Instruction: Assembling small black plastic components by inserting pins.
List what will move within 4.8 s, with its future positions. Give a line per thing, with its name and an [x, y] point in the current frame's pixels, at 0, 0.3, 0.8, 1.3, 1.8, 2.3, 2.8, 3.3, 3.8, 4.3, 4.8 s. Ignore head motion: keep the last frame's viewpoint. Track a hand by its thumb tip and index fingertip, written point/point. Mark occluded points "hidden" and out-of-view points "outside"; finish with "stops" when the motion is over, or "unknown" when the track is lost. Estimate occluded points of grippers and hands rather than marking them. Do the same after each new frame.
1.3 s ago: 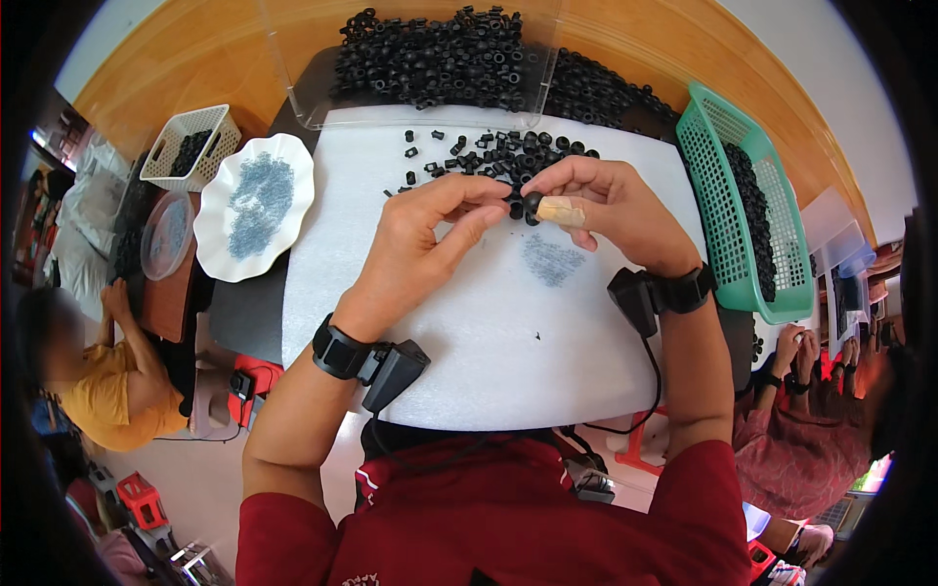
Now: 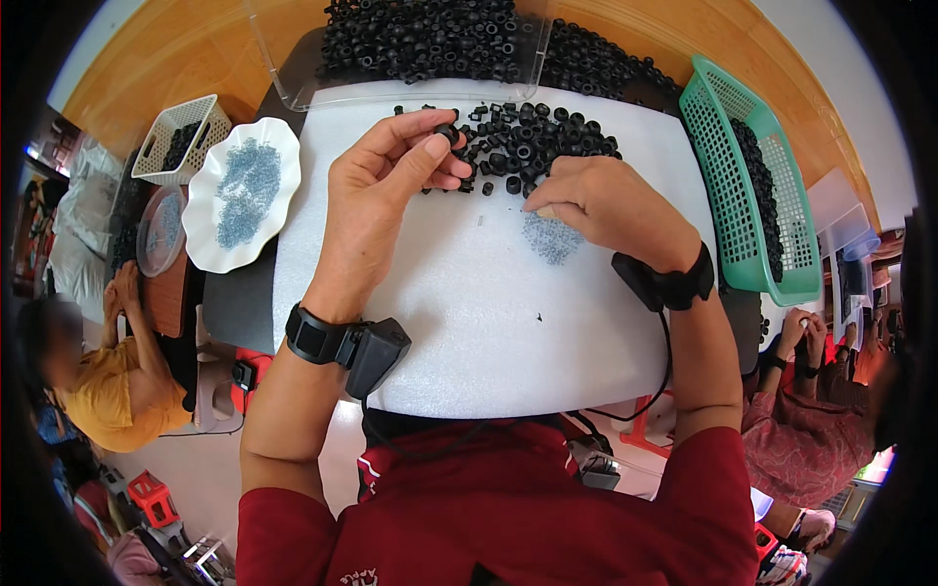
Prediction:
round black plastic cap: [447, 135] [449, 140] [454, 141] [457, 146] [496, 187] [477, 167] [418, 115] [450, 138] [477, 161] [485, 170] [494, 180]
small black plastic insert: [487, 188] [487, 188] [487, 188] [487, 188] [487, 188] [487, 188] [487, 188] [502, 173] [509, 151] [517, 159] [508, 175]
tiny translucent blue pin: hidden hidden hidden [541, 213] [512, 171] hidden hidden hidden hidden hidden hidden
left hand: [442, 143]/[451, 117] [444, 146]/[453, 122] [448, 149]/[458, 127] [450, 153]/[464, 131] [488, 189]/[501, 178] [470, 167]/[486, 159] [404, 124]/[425, 114] [440, 142]/[453, 134] [471, 164]/[485, 153] [486, 180]/[491, 164] [496, 192]/[497, 171]
right hand: [553, 207]/[542, 208] [556, 210]/[549, 206] [551, 204]/[540, 201] [556, 209]/[547, 199] [533, 178]/[519, 163] [520, 185]/[497, 158] [519, 193]/[501, 178] [517, 188]/[516, 175] [532, 163]/[516, 142] [536, 167]/[516, 148] [527, 178]/[513, 159]

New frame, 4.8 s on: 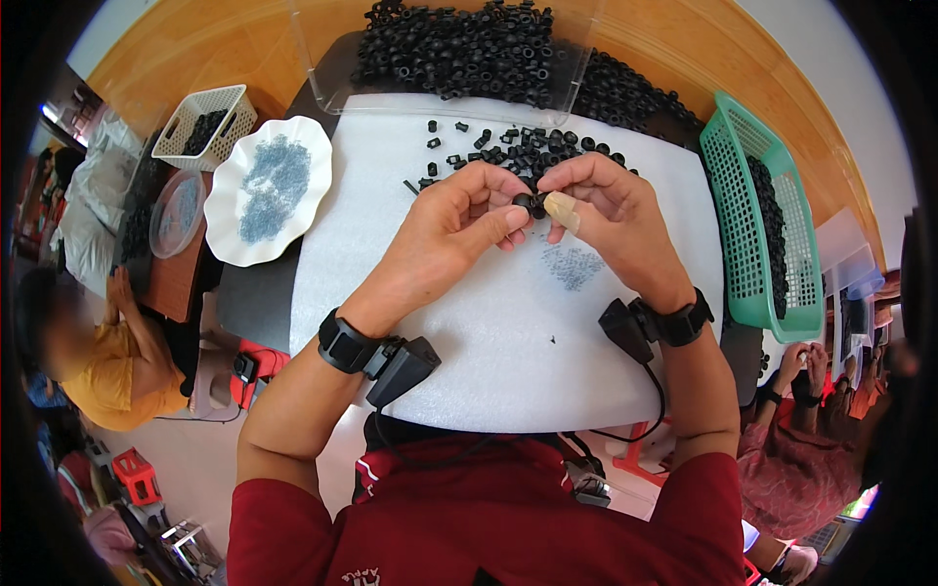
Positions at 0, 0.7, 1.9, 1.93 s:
round black plastic cap: [523, 205] [529, 226] [538, 221] [536, 220]
left hand: [525, 217]/[526, 196] [530, 235]/[534, 220] [535, 241]/[558, 197] [535, 239]/[557, 197]
right hand: [555, 206]/[543, 187] [558, 229]/[546, 211] [572, 219]/[529, 224] [572, 217]/[529, 222]

